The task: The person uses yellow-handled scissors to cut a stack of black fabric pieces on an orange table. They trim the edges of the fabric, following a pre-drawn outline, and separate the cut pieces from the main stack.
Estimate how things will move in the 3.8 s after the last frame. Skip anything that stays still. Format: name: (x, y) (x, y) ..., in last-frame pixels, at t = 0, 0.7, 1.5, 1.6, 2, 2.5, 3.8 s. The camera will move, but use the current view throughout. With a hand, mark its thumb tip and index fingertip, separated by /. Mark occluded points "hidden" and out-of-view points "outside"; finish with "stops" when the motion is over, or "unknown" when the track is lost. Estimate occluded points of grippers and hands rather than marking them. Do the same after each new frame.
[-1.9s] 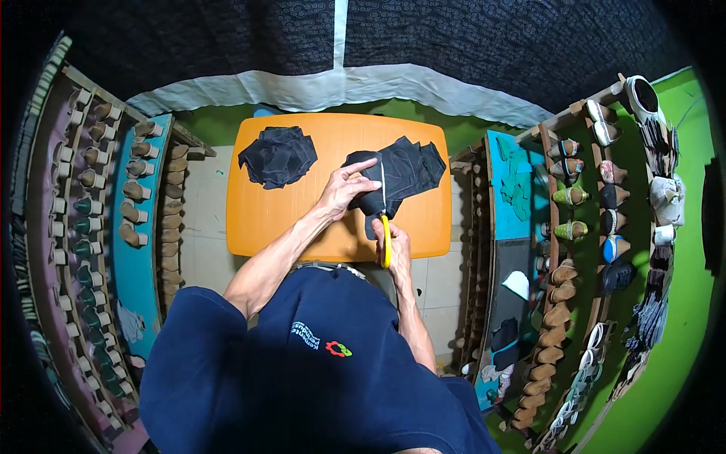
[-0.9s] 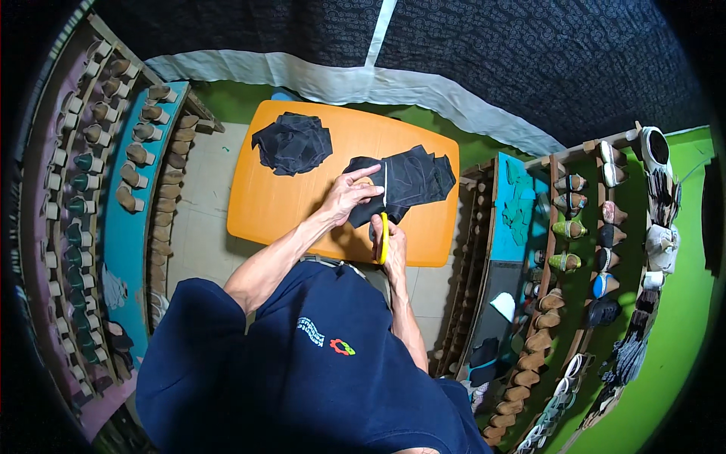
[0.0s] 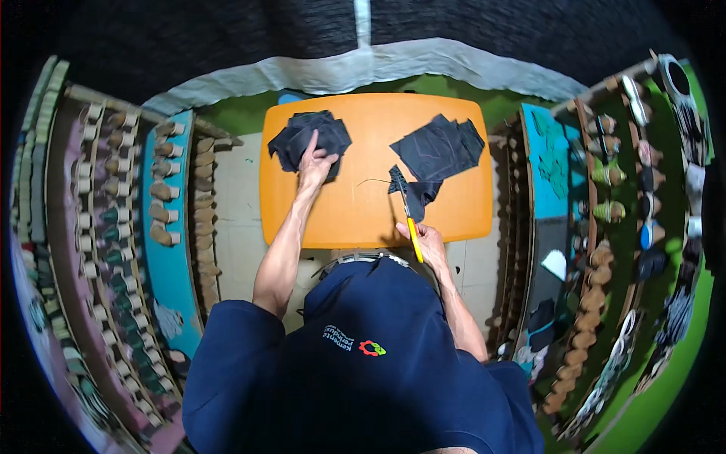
yellow-handled scissors: (410, 222) (443, 242) (424, 238) (414, 234) (404, 220) (417, 217) (429, 191)
black fabric piece: (416, 194) (420, 200) (381, 184) (379, 183) (375, 180) (388, 136) (401, 138)
left hand: (336, 160)/(314, 133) (430, 197)/(427, 190) (374, 195)/(374, 187) (377, 196)/(375, 186) (375, 188)/(374, 178) (405, 144)/(394, 126) (415, 148)/(409, 126)
right hand: (399, 227)/(414, 242) (436, 243)/(437, 264) (418, 242)/(426, 260) (410, 241)/(422, 256) (398, 228)/(416, 244) (411, 224)/(412, 232) (424, 196)/(425, 217)

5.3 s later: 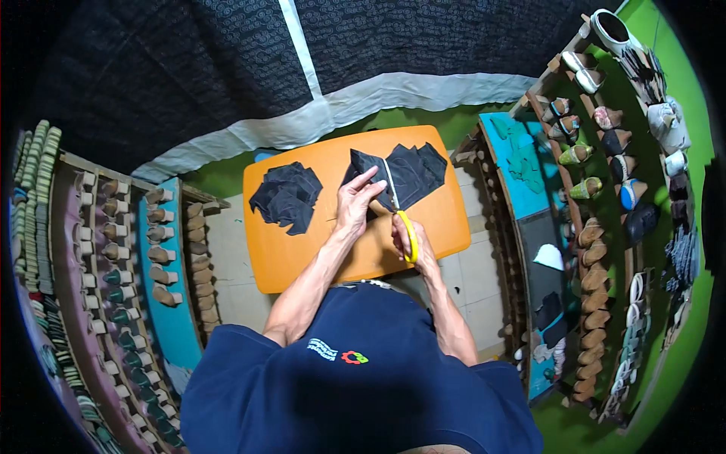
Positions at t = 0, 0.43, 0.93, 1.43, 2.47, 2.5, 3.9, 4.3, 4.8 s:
yellow-handled scissors: (400, 213) (399, 213) (398, 211) (396, 233) (400, 213) (400, 214) (401, 217) (399, 217) (399, 224)
right hand: (393, 216)/(395, 234) (395, 214)/(395, 236) (394, 212)/(391, 236) (391, 241)/(390, 253) (395, 215)/(388, 231) (395, 216)/(387, 231) (396, 220)/(391, 237) (394, 221)/(393, 239) (393, 229)/(391, 247)

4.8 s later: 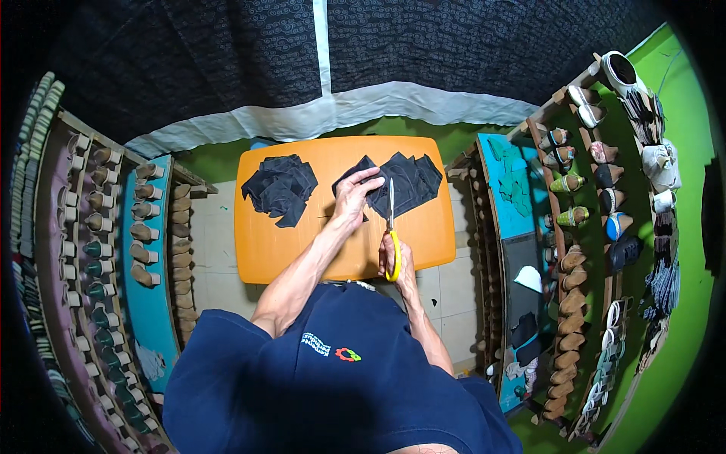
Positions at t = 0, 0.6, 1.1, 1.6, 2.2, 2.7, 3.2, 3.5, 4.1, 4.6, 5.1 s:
yellow-handled scissors: (392, 229) (388, 233) (386, 229) (390, 229) (394, 233) (385, 246) (387, 245) (388, 243) (389, 246) (390, 240) (391, 239)
black fabric piece: (361, 182) (363, 183) (360, 180) (365, 189) (364, 192) (362, 188) (366, 190) (366, 191) (366, 186) (372, 192) (371, 191)
left hand: (382, 183)/(380, 170) (379, 195)/(382, 176) (379, 192)/(380, 171) (386, 201)/(385, 176) (376, 190)/(378, 180) (372, 198)/(379, 182) (376, 206)/(384, 186) (376, 205)/(385, 185) (375, 203)/(383, 178) (381, 211)/(389, 184) (379, 196)/(383, 178)
right hand: (386, 233)/(381, 251) (376, 240)/(382, 253) (376, 241)/(386, 256) (378, 237)/(387, 253) (388, 238)/(383, 254) (377, 257)/(384, 268) (375, 255)/(385, 266) (376, 255)/(388, 268) (385, 257)/(384, 270) (382, 248)/(385, 263) (382, 248)/(387, 264)

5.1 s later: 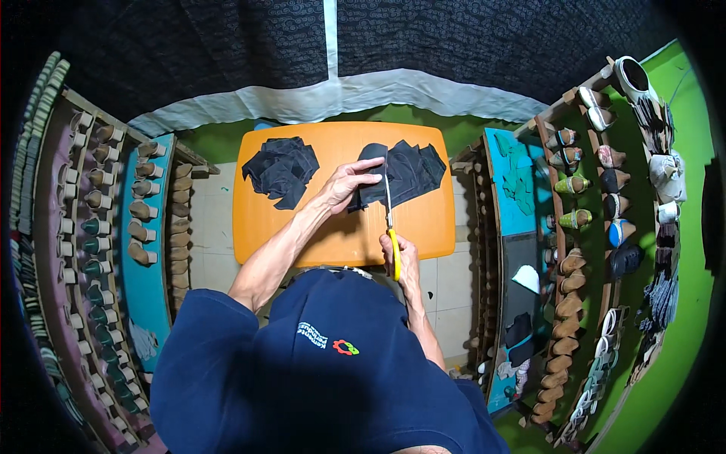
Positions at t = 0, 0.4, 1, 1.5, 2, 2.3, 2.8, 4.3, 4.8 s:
left hand: (380, 182)/(386, 164) (384, 185)/(387, 163) (386, 183)/(386, 160) (389, 193)/(388, 167) (392, 198)/(392, 170) (388, 196)/(389, 172) (367, 193)/(371, 178) (380, 176)/(376, 146) (383, 186)/(381, 155)
right hand: (380, 235)/(384, 252) (382, 230)/(384, 247) (382, 228)/(388, 246) (385, 224)/(388, 241) (386, 222)/(390, 237) (386, 221)/(391, 240) (386, 233)/(388, 251) (372, 230)/(380, 245) (373, 224)/(382, 240)

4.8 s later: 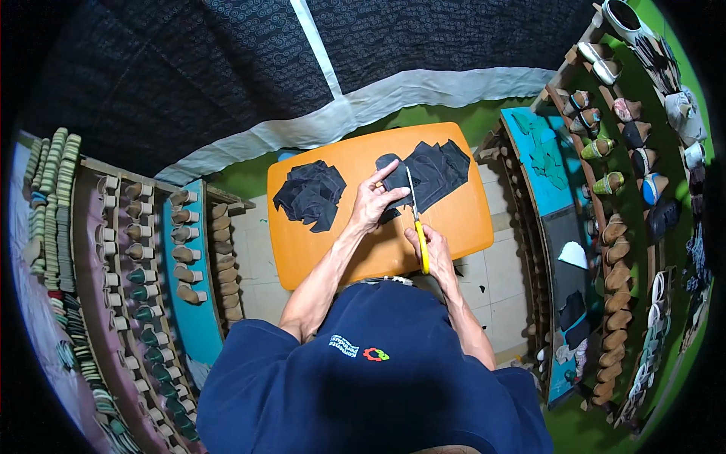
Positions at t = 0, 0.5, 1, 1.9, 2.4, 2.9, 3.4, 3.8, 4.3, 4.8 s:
yellow-handled scissors: (416, 219) (418, 220) (417, 233) (417, 234) (416, 230) (418, 226) (419, 226) (422, 227) (419, 230) (416, 233)
black fabric piece: (394, 182) (396, 185) (382, 201) (385, 207) (388, 208) (391, 207) (387, 205) (382, 206) (370, 180) (385, 173)
left hand: (405, 193)/(398, 163) (406, 194)/(401, 169) (390, 196)/(389, 188) (396, 205)/(393, 197) (397, 201)/(398, 192) (399, 200)/(400, 190) (395, 200)/(398, 186) (392, 203)/(396, 188) (358, 185)/(351, 174) (392, 190)/(393, 167)
right hand: (403, 232)/(416, 245) (405, 230)/(419, 247) (417, 240)/(410, 255) (414, 240)/(419, 257) (414, 234)/(413, 253) (415, 230)/(414, 251) (415, 231)/(423, 253) (419, 236)/(432, 255) (416, 239)/(428, 260) (409, 244)/(416, 256)

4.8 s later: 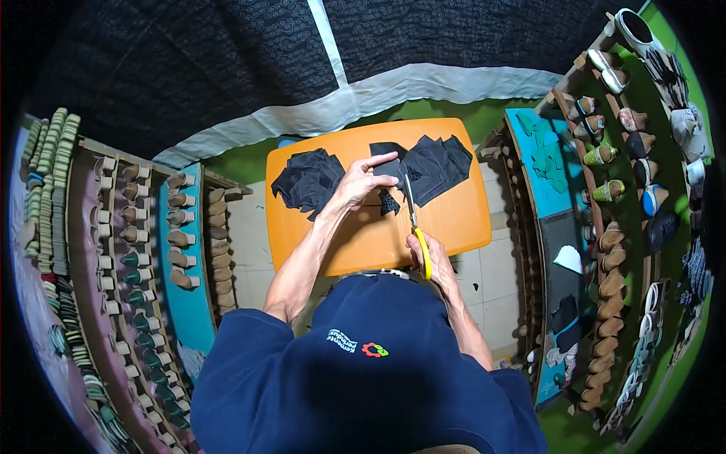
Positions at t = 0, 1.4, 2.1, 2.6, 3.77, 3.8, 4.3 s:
black fabric piece: (388, 165) (393, 171) (387, 190) (391, 194) (399, 201) stops
left hand: (394, 182)/(396, 158) (399, 189)/(402, 160) (386, 189)/(397, 168) (391, 195)/(401, 173) stops

